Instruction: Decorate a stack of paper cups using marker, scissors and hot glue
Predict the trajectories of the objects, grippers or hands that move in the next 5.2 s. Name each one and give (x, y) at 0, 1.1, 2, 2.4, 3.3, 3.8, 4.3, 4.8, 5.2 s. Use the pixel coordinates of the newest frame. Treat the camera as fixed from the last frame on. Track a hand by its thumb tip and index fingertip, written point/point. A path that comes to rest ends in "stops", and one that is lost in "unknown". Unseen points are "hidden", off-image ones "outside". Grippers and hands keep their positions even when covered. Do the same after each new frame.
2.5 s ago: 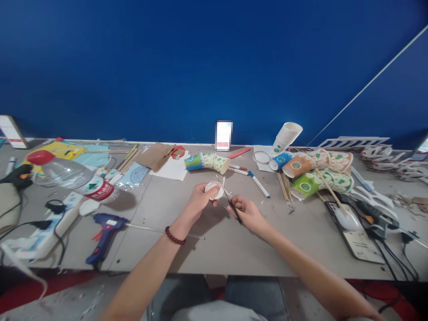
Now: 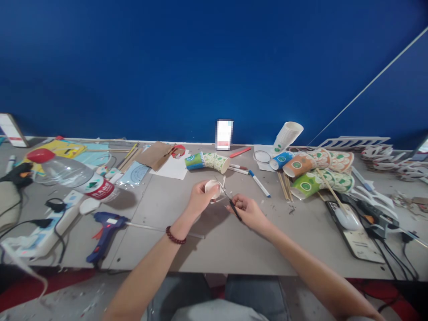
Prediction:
left hand: (221, 186)/(219, 190) (220, 185)/(218, 192) (220, 186)/(217, 194) (223, 187)/(218, 196) (217, 183)/(215, 192) (220, 186)/(217, 196) (218, 184)/(215, 194) (219, 187)/(214, 198) (217, 184)/(214, 194)

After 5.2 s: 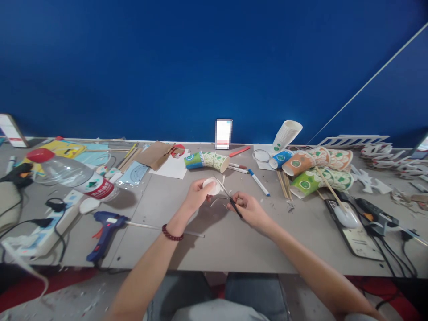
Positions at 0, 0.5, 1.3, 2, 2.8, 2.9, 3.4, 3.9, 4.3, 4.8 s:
black-handled scissors: (232, 202) (232, 203) (232, 203) (234, 200) (214, 186) (215, 182) (222, 178) (247, 177) (239, 191) (233, 204)
white paper cutout: (212, 186) (214, 190) (213, 190) (211, 185) (180, 177) (181, 177) (187, 176) (197, 176) (212, 182) (218, 186)
left hand: (216, 183)/(213, 193) (218, 186)/(214, 197) (220, 187)/(216, 195) (216, 184)/(214, 184) (180, 174)/(178, 174) (180, 175)/(179, 175) (187, 174)/(185, 173) (200, 175)/(197, 172) (216, 181)/(208, 176) (222, 185)/(211, 180)
right hand: (226, 206)/(235, 206) (225, 208)/(233, 208) (226, 206)/(234, 207) (229, 199)/(235, 203) (209, 186)/(206, 190) (211, 181)/(208, 185) (216, 181)/(215, 182) (243, 177)/(243, 175) (231, 197)/(237, 197) (227, 206)/(231, 212)

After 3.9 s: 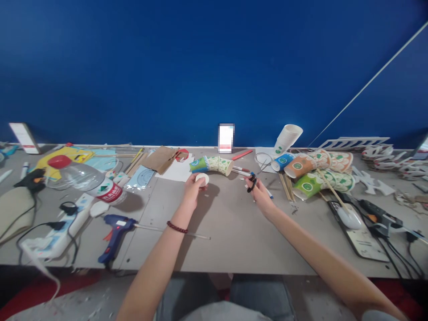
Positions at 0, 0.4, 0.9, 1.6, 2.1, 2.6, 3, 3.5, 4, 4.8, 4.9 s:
black-handled scissors: (250, 179) (243, 193) (237, 206) stops
white paper cutout: (202, 179) (217, 184) (223, 189) (223, 190) (223, 189) (222, 188) (221, 187) (220, 187) (218, 185) (224, 190) (223, 190)
left hand: (205, 178)/(201, 175) (221, 184)/(212, 179) (227, 188)/(216, 183) (229, 189)/(217, 184) (228, 188)/(217, 183) (227, 188)/(217, 182) (225, 186)/(218, 182) (223, 185)/(219, 180) (221, 183)/(219, 181) (230, 192)/(226, 196) (230, 192)/(226, 196)
right hand: (246, 180)/(246, 178) (236, 199)/(241, 199) (232, 207)/(236, 214) (233, 206)/(237, 215) (232, 207)/(240, 216) (232, 208)/(242, 216) (232, 209)/(243, 216) (231, 210)/(244, 217) (231, 210)/(243, 217) (234, 206)/(242, 216) (234, 206)/(243, 216)

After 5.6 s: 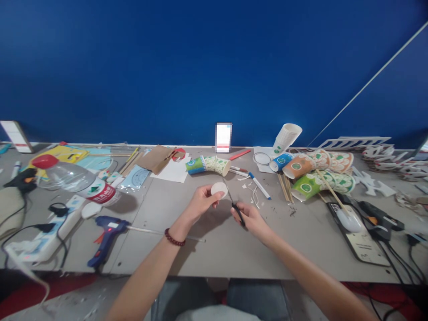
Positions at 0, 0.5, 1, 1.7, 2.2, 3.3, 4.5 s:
left hand: (226, 193)/(221, 198) (222, 189)/(218, 194) (223, 188)/(217, 195) (219, 186)/(214, 193) (222, 187)/(221, 196) (219, 185)/(215, 195) (223, 188)/(221, 198)

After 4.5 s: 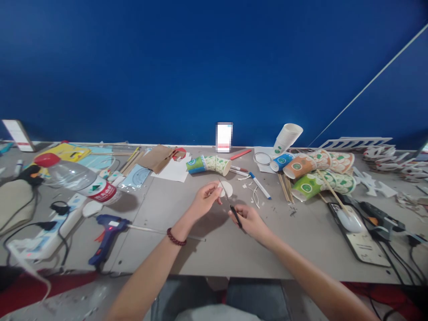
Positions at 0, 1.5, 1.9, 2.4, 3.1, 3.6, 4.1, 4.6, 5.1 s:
black-handled scissors: (231, 207) (246, 195) (260, 184) (264, 181) (242, 193) (241, 195) (246, 191) stops
white paper cutout: (221, 189) (227, 204) (222, 194) stops
curved white paper offcut: (228, 189) (234, 198) (247, 183) (242, 182) stops
white marker with green end: (240, 172) (240, 172) (240, 172) (240, 172) (240, 172) (240, 172) (240, 172) (240, 172) (248, 167)
left hand: (223, 188)/(221, 198) (232, 200)/(228, 209) (225, 192)/(223, 192) (223, 194)/(220, 192) (216, 196)/(218, 196) (215, 197)/(217, 198) (218, 197)/(217, 201) (217, 191)/(219, 193) (220, 190)/(222, 187)
right hand: (227, 212)/(238, 221) (234, 203)/(239, 199) (249, 190)/(254, 187) (258, 184)/(261, 183) (243, 201)/(245, 203) (243, 200)/(246, 199) (253, 194)/(252, 195) (247, 175)/(243, 175) (251, 166)/(252, 165)

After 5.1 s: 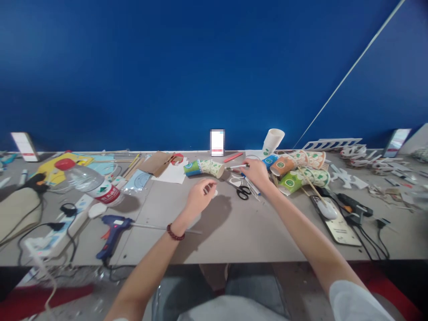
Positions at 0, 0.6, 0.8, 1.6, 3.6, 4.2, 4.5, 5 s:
white marker with green end: (239, 167) (252, 258) (251, 285) (257, 219) (222, 201) (222, 200) (221, 205) (233, 187)
left hand: (214, 187)/(217, 185) (230, 262)/(227, 260) (231, 293)/(221, 287) (211, 220)/(211, 222) unknown
right hand: (242, 167)/(243, 166) (248, 248)/(250, 254) (237, 276)/(229, 286) (246, 216)/(243, 210) (214, 208)/(211, 204) (217, 213)/(213, 206) (220, 218)/(212, 211) (223, 193)/(225, 187)

